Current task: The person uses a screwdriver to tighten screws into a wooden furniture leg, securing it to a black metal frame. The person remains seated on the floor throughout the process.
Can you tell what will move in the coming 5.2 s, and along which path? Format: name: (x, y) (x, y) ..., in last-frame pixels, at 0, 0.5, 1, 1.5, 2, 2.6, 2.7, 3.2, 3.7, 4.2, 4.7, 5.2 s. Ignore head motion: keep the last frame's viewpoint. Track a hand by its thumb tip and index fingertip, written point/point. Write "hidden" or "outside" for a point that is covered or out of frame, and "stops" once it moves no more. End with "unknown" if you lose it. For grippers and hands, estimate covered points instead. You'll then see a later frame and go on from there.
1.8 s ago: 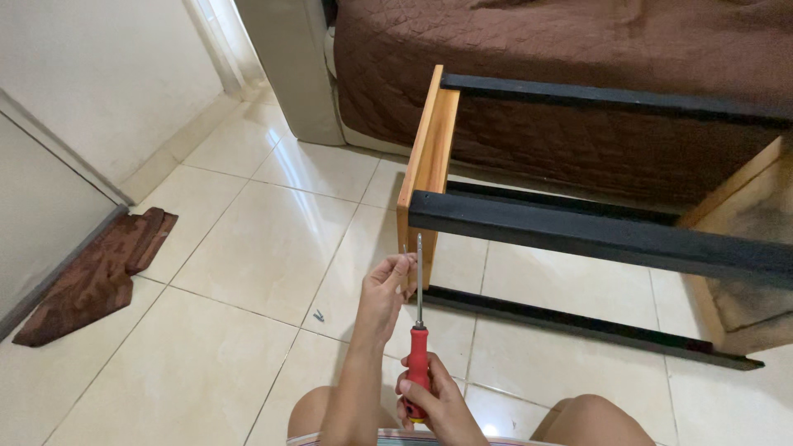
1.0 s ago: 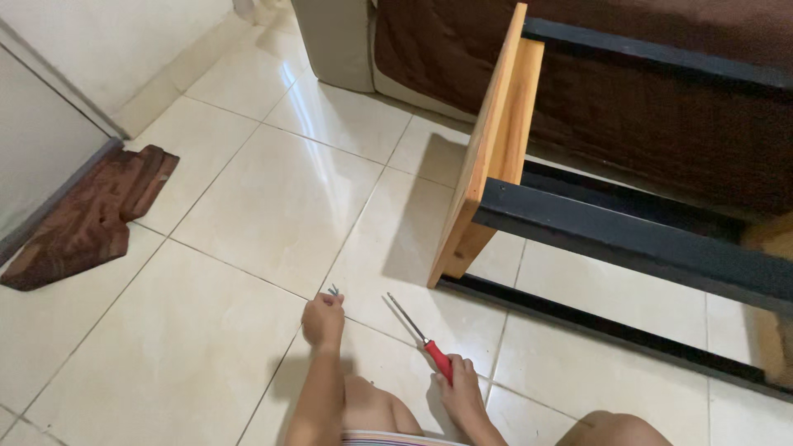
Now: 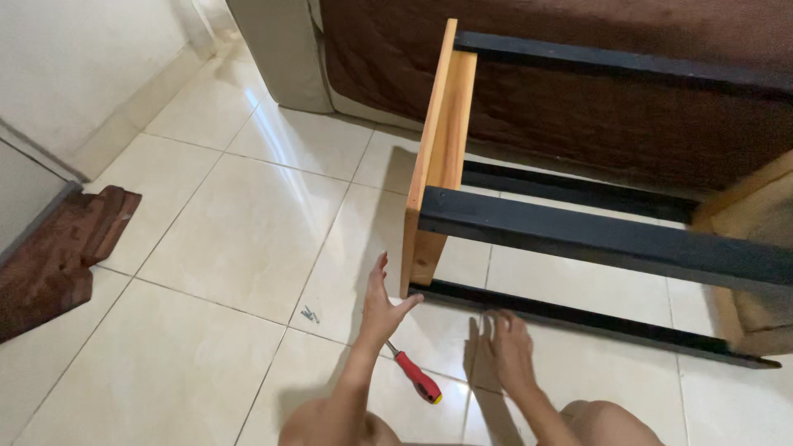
red-handled screwdriver: (408, 365) (408, 365) (408, 365) (408, 365) (408, 365) (408, 365) (408, 365) (408, 365) (408, 365) (408, 365) (408, 365) (437, 346)
wooden table with black legs: (601, 211) (607, 212) (608, 213) (602, 215) (595, 225) (619, 227) (624, 227) (649, 180) (661, 187) (659, 215) (669, 224) (674, 239)
left hand: (421, 297)/(382, 252) (422, 260)/(417, 229) (424, 260)/(421, 230) (417, 278)/(416, 257) (413, 288)/(409, 281) (400, 249)/(397, 204) (407, 240)/(407, 192) (434, 162)/(422, 124) (443, 121)/(435, 100) (437, 130)/(427, 129) (442, 148)/(437, 119) (439, 148)/(437, 126)
right hand: (489, 338)/(494, 311) (596, 273)/(633, 244) (608, 263)/(621, 235) (557, 325)/(558, 305) (564, 344)/(559, 328) (598, 358)/(600, 350) (607, 357)/(608, 348) (659, 271)/(658, 289) (672, 223)/(666, 240) (675, 218)/(671, 246) (453, 366)/(463, 354) (451, 357)/(457, 343)

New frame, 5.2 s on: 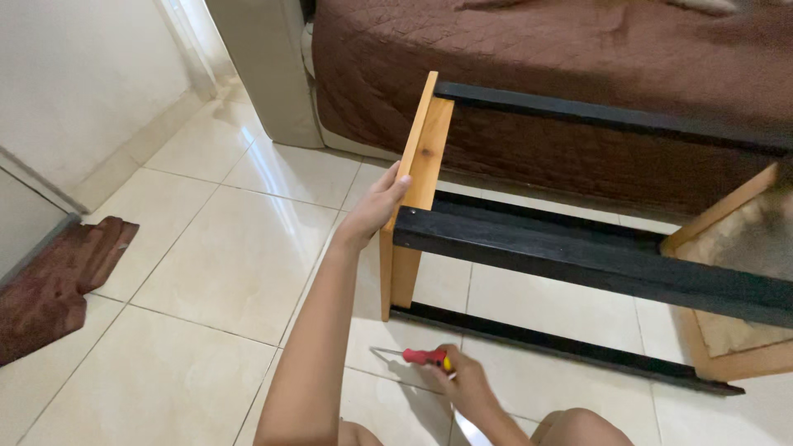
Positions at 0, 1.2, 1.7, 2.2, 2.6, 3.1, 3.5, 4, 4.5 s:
red-handled screwdriver: (416, 357) (455, 141) (453, 136) (451, 134) (449, 134) (441, 125) stops
left hand: (409, 176)/(408, 158) (398, 211)/(394, 185) stops
right hand: (429, 367)/(435, 354) (473, 91)/(490, 53) (468, 85)/(486, 41) (462, 86)/(482, 41) (461, 84)/(479, 40) (439, 43)/(470, 49) (459, 52)/(447, 45) (439, 49)/(451, 49) (443, 43)/(459, 39)

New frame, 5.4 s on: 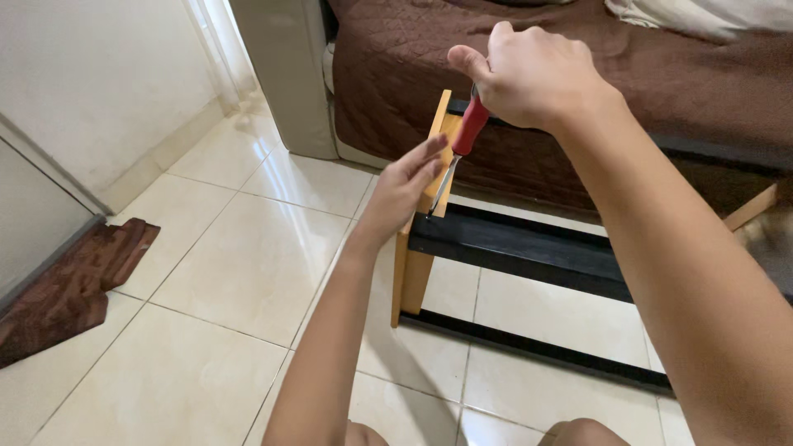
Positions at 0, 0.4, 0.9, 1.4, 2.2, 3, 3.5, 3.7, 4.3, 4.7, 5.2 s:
red-handled screwdriver: (467, 135) (457, 131) (458, 126) (473, 131) (451, 132) (448, 136) (449, 126) (449, 130) (461, 125) stops
left hand: (438, 160)/(443, 133) (451, 134)/(467, 103) (471, 139)/(455, 114) (462, 148)/(472, 110) (458, 151)/(448, 119) (468, 146)/(433, 131) (449, 154)/(446, 129) (461, 148)/(439, 129) (456, 136)/(450, 130) (466, 156)/(450, 139) (475, 139)/(476, 122)
right hand: (463, 56)/(499, 67) (483, 87)/(464, 97) (453, 65)/(485, 67) (522, 90)/(485, 93) (473, 96)/(453, 83) (424, 69)/(449, 62) (463, 93)/(435, 55) (423, 68)/(466, 37) (471, 70)/(480, 49) (483, 80)/(454, 45) (466, 86)/(462, 60)

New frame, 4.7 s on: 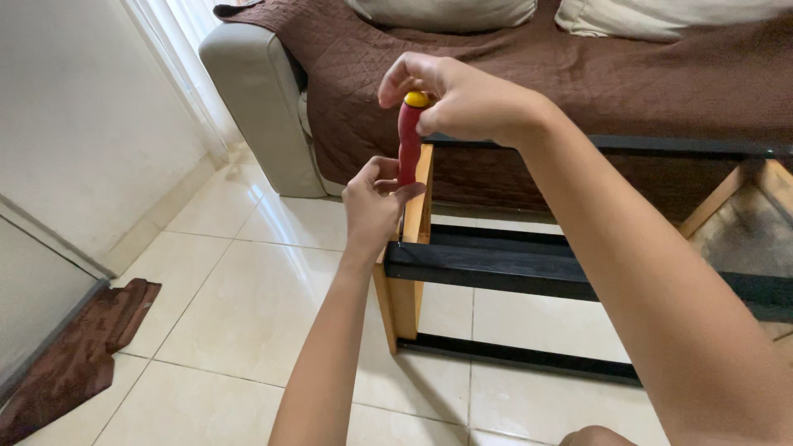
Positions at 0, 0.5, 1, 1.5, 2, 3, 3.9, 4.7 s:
left hand: (423, 187)/(407, 173) (427, 172)/(428, 155) (428, 181)/(403, 166) (410, 178)/(414, 164) (427, 177)/(398, 180) (432, 187)/(402, 175) (408, 197)/(407, 186) (415, 179)/(409, 165)
right hand: (419, 123)/(389, 96) (411, 127)/(404, 104) (389, 109)/(414, 99) (423, 128)/(394, 120) (386, 114)/(416, 96) (379, 115)/(428, 108) (372, 115)/(406, 89) (389, 120)/(394, 91)

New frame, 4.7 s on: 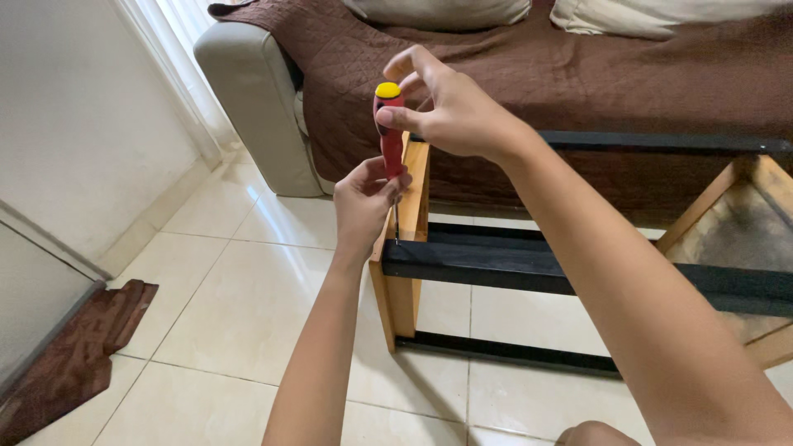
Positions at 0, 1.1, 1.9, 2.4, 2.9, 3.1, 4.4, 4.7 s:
red-handled screwdriver: (393, 157) (414, 156) (417, 156) (421, 158) (420, 156) (417, 154) (426, 158) (428, 156)
left hand: (409, 176)/(403, 162) (407, 170)/(416, 158) (413, 167)/(421, 146) (439, 180)/(412, 161) (426, 180)/(412, 164) (428, 179)/(409, 162) (429, 182)/(418, 166) (423, 174)/(421, 162)
right hand: (381, 117)/(386, 87) (418, 103)/(405, 77) (413, 105)/(424, 46) (400, 104)/(436, 93) (417, 101)/(420, 62) (409, 107)/(427, 89) (422, 111)/(457, 95) (441, 113)/(446, 88)

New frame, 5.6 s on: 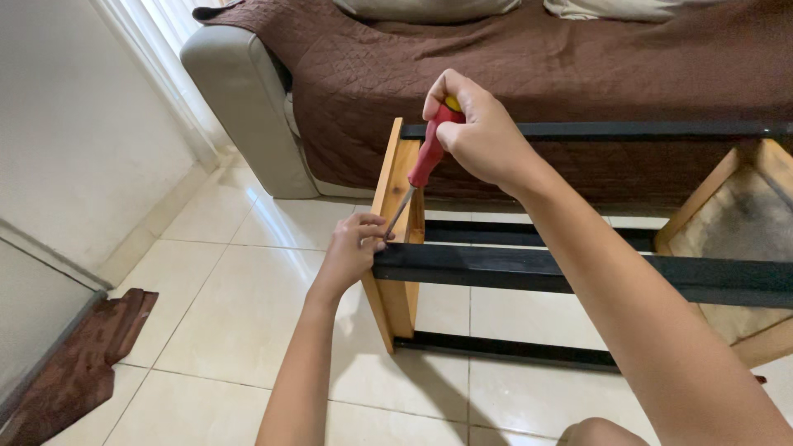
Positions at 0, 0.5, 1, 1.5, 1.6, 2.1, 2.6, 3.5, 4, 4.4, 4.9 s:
red-handled screwdriver: (423, 167) (427, 166) (416, 160) (433, 142) (441, 140) (472, 195) (469, 198) (465, 197) (467, 197) (470, 198) (480, 195)
small metal screw: (384, 242) (385, 239) (386, 239) (387, 243) (388, 244) (387, 243) (389, 241) (387, 240) (388, 239) (351, 222) (311, 316)
left hand: (380, 241)/(387, 230) (382, 241)/(382, 233) (389, 241)/(381, 240) (391, 243)/(381, 246) (394, 250)/(384, 239) (387, 247)/(385, 243) (391, 241)/(384, 242) (392, 250)/(386, 234) (390, 242)/(384, 238) (348, 229)/(346, 225) (308, 319)/(301, 307)
right hand: (444, 132)/(432, 114) (419, 106)/(455, 112) (429, 113)/(428, 87) (449, 94)/(464, 77) (470, 98)/(484, 84) (514, 178)/(522, 173) (512, 187)/(519, 185) (512, 185)/(517, 184) (514, 184)/(519, 183) (518, 185)/(523, 183) (530, 179)/(533, 178)

